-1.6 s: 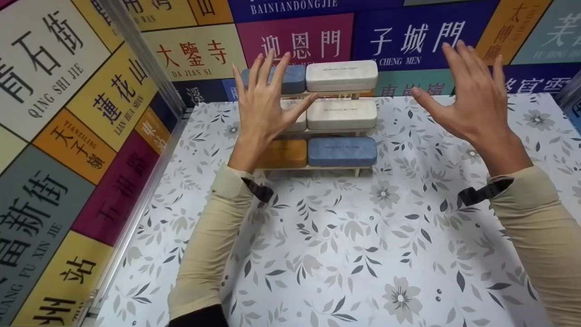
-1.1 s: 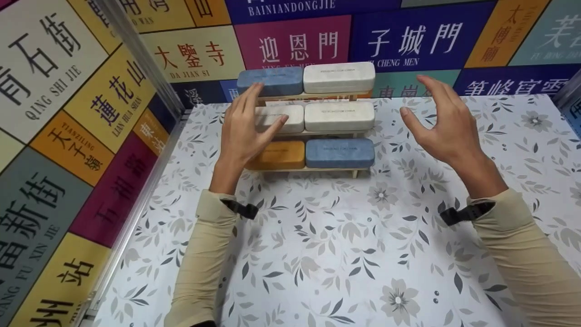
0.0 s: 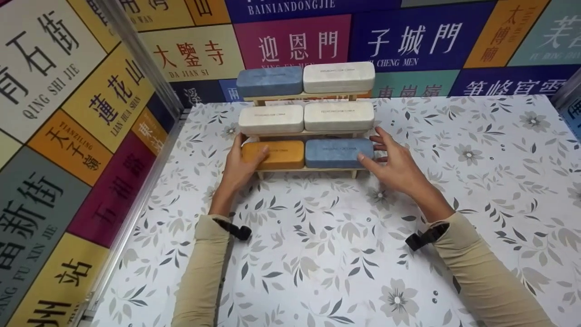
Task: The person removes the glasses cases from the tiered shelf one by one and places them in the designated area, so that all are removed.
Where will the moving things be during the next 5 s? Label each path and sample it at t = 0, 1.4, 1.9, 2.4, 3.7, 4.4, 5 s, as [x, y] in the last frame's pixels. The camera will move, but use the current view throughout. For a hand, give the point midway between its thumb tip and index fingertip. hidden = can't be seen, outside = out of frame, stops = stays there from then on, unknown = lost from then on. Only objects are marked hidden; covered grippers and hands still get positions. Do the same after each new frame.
blue glasses case: [339, 153] [340, 153] [340, 151] [347, 149] [414, 101] [425, 104] [414, 120]
left hand: [262, 133] [269, 152] stops
right hand: [373, 136] [367, 148] [369, 145] [377, 142] [447, 100] [459, 105] [444, 117]

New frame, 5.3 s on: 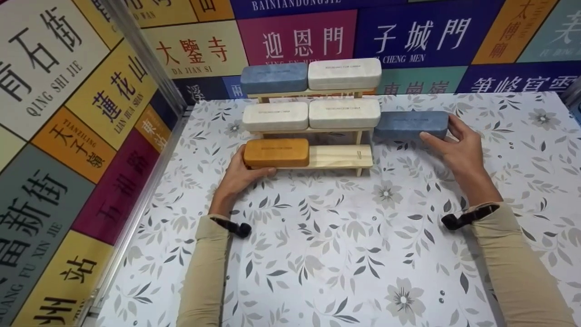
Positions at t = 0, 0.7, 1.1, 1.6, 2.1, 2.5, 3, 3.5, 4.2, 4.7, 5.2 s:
blue glasses case: [411, 125] [396, 127] stops
right hand: [440, 120] [426, 121] [422, 120] [420, 119] [426, 117] [429, 105] [395, 99] [356, 124] [321, 152] [309, 149] [305, 143]

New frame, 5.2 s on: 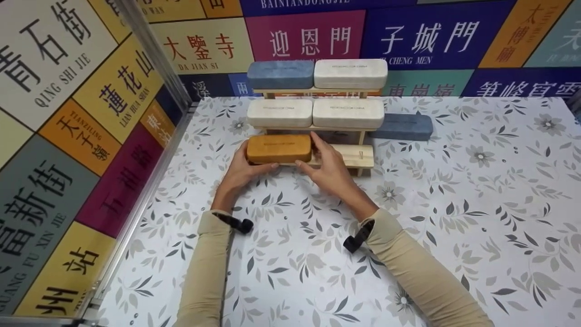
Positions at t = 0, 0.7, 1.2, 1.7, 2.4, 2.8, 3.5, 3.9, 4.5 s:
orange glasses case: [279, 149] [279, 149] [279, 149] [280, 149] [288, 153] [303, 152] [345, 131] [366, 123] [387, 119]
right hand: [310, 142] [308, 142] [308, 141] [307, 144] [317, 148] [333, 146] [378, 128] [399, 121] [422, 117]

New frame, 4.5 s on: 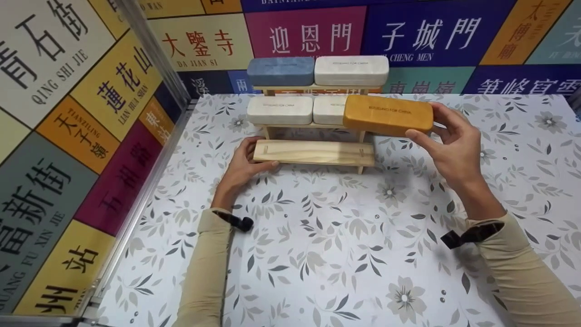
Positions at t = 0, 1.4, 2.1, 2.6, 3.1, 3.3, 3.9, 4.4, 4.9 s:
orange glasses case: [388, 116] [445, 103] [467, 121] [475, 132] [472, 133] [471, 132] [469, 128] stops
right hand: [423, 114] [482, 105] [502, 119] [510, 126] [509, 129] [510, 128] [506, 122] [505, 120] [493, 106]

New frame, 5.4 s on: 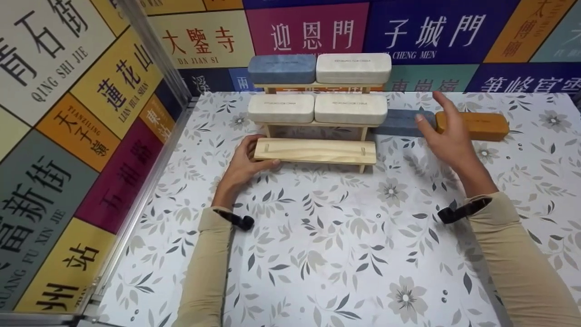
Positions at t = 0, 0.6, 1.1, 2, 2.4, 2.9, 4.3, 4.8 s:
white glasses case: [350, 109] [350, 109] [350, 109] [352, 109] [355, 110] [366, 112] [414, 118] [425, 124]
right hand: [431, 99] [387, 106] [381, 101] [380, 102] [385, 103] [396, 104] [446, 117] [456, 123]

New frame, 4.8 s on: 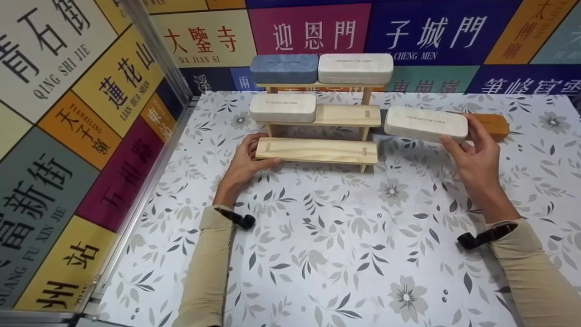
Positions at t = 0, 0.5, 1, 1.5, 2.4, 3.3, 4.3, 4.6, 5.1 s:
white glasses case: [426, 124] [418, 131] [410, 141] [409, 143] [408, 141] [414, 144] stops
right hand: [457, 123] [449, 128] [437, 136] [436, 136] [434, 134] [433, 121] [366, 117] [350, 111] [332, 106]

